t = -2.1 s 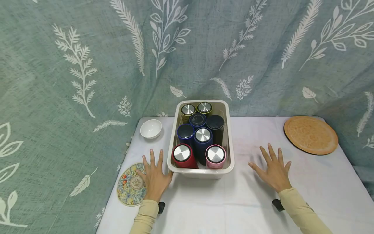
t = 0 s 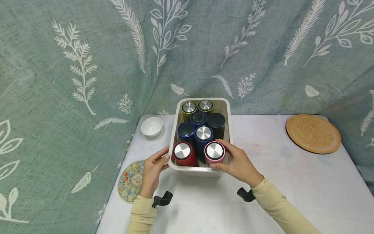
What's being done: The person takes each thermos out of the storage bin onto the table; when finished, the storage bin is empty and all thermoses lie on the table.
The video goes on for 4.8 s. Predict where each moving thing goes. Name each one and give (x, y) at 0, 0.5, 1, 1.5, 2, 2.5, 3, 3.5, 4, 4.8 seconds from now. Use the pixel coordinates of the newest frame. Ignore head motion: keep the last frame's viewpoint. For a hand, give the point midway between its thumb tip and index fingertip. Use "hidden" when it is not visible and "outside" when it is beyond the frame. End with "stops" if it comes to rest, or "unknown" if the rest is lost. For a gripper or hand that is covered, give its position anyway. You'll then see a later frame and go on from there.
pink thermos: (214, 155) (214, 155) (214, 155) (214, 155) (217, 153) (220, 151) (222, 152) (226, 152) (236, 154) (262, 150)
right hand: (206, 153) (206, 154) (205, 155) (205, 156) (209, 153) (211, 150) (213, 152) (223, 151) (233, 153) (263, 146)

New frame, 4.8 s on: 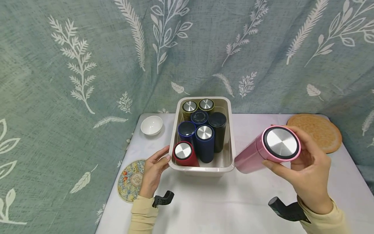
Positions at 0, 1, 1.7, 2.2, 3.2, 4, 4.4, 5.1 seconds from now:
pink thermos: (265, 151) (272, 150) (280, 146) (283, 143) (288, 134) stops
right hand: (266, 147) (274, 138) (281, 135) (284, 132) (288, 122) (290, 123) stops

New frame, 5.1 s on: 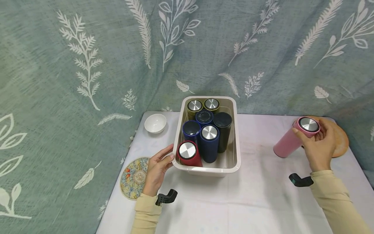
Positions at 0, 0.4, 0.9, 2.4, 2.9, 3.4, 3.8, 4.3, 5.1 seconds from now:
right hand: (300, 124) (299, 121) (278, 121) (234, 137) (217, 146) (199, 156) (192, 154) (187, 154) (181, 152)

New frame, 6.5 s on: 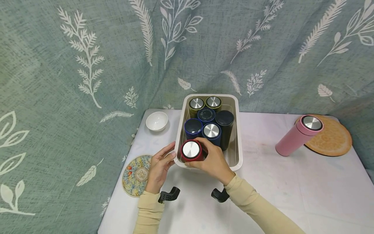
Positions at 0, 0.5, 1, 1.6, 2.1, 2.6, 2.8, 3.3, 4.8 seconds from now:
red thermos: (192, 152) (195, 151) (198, 149) (202, 146) (210, 145) (217, 145) (222, 144) (237, 144) (273, 142)
right hand: (182, 152) (186, 151) (188, 149) (193, 144) (202, 142) (209, 142) (215, 141) (230, 140) (276, 131)

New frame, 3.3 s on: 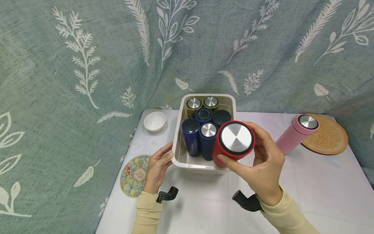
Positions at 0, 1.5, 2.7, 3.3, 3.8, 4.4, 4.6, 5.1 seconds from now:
red thermos: (233, 144) (269, 141) (264, 141) (266, 136) (269, 135) stops
right hand: (226, 139) (272, 131) (260, 131) (262, 128) (265, 126) stops

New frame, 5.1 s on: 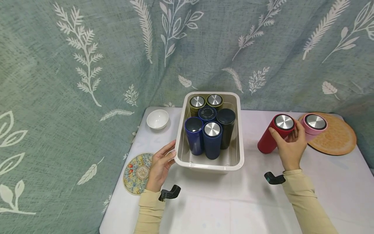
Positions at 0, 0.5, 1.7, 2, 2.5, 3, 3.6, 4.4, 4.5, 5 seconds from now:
right hand: (274, 123) (275, 124) (275, 124) (275, 124) (275, 124) (275, 126) (280, 128) (283, 126) (283, 125) (274, 124)

